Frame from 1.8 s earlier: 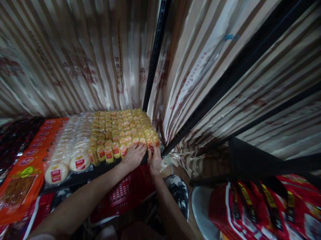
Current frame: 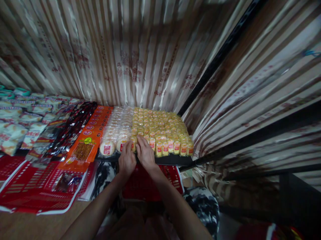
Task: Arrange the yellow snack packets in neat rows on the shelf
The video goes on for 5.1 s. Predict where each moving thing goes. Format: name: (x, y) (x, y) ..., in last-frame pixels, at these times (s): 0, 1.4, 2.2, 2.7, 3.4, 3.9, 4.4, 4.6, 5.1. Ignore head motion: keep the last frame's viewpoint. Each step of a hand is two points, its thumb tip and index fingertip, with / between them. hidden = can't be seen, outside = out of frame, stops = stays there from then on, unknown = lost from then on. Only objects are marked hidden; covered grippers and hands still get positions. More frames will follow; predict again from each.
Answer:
left hand: (131, 152)/(133, 142) (132, 157)/(137, 147) (134, 156)/(137, 144) (136, 155)/(139, 144) (136, 154)/(139, 145) (138, 153)/(140, 144) (138, 154)/(143, 144) stops
right hand: (138, 145)/(137, 136) (147, 147)/(145, 140) (140, 142)/(142, 137) (142, 140)/(143, 136) (144, 153)/(141, 145) (148, 145)/(146, 138) (146, 139)/(144, 134) (146, 138)/(144, 133) (147, 137)/(146, 133)

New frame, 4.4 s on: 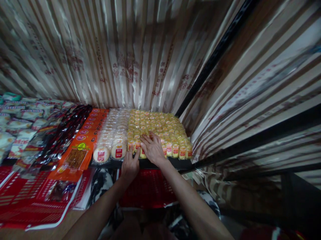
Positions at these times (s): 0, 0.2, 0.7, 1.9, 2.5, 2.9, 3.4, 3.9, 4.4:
right hand: (142, 144)/(140, 138) (143, 142)/(141, 137) (144, 141)/(143, 137) (146, 136)/(146, 137) (146, 136)/(146, 136) (148, 151)/(144, 149) (147, 161)/(143, 153) (142, 160)/(144, 150) (140, 156)/(146, 146)

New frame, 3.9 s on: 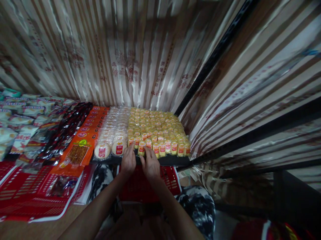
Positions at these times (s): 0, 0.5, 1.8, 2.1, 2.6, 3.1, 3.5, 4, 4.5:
yellow snack packet with red label: (149, 146) (149, 146) hidden hidden (153, 153) (153, 153) (154, 149) stops
yellow snack packet with red label: (141, 149) (141, 148) (148, 147) (147, 148) (146, 145) stops
right hand: (142, 156)/(144, 147) (140, 153)/(146, 143) (149, 144)/(148, 137) (147, 148)/(143, 138) (147, 143)/(145, 140) (145, 141)/(143, 137) (157, 153)/(159, 149) (151, 153)/(157, 146) (157, 138)/(156, 133)

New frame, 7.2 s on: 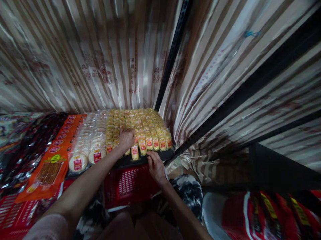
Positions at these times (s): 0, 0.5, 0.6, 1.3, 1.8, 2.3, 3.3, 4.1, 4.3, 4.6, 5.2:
left hand: (133, 136)/(134, 135) (133, 136)/(135, 135) (134, 136)/(135, 135) (134, 136)/(132, 133) (130, 131)/(132, 130) (123, 145)/(124, 139) (128, 139)/(129, 140) (129, 136)/(128, 137) (130, 137)/(128, 136) (128, 144)/(130, 141) (129, 145)/(130, 139)
right hand: (151, 158)/(146, 153) (150, 158)/(145, 154) (150, 158)/(145, 154) (146, 153)/(140, 147) (134, 144)/(132, 138) (135, 143)/(133, 138) (135, 143)/(133, 138) stops

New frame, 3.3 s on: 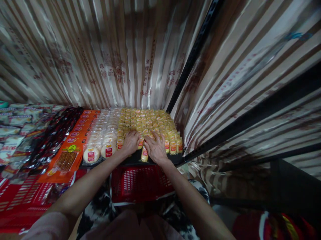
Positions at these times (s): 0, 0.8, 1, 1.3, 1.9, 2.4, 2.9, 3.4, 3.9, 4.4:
left hand: (139, 139)/(140, 140) (139, 136)/(139, 137) (140, 137)/(139, 136) (139, 144)/(140, 141) (139, 145)/(140, 139) (139, 144)/(140, 141) (140, 146)/(141, 139) (131, 143)/(127, 135) (130, 151)/(123, 143) (131, 151)/(131, 142)

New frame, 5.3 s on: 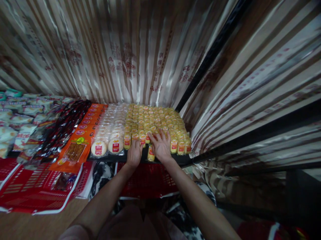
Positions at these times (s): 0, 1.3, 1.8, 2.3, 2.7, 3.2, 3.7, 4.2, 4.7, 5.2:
yellow snack packet with red label: (151, 153) (151, 153) (150, 152) (152, 151) (154, 145) stops
left hand: (142, 145)/(141, 141) (143, 146)/(147, 139) (142, 147)/(146, 139) (141, 147)/(146, 140) (142, 148)/(146, 140) (147, 151)/(151, 145) stops
right hand: (153, 143)/(149, 134) (157, 143)/(154, 138) (147, 154)/(155, 147) (152, 155)/(156, 146) (152, 147)/(157, 142) (155, 149)/(154, 145) (160, 154)/(160, 145) (161, 154)/(161, 143) (159, 156)/(157, 145) (158, 155)/(157, 145)

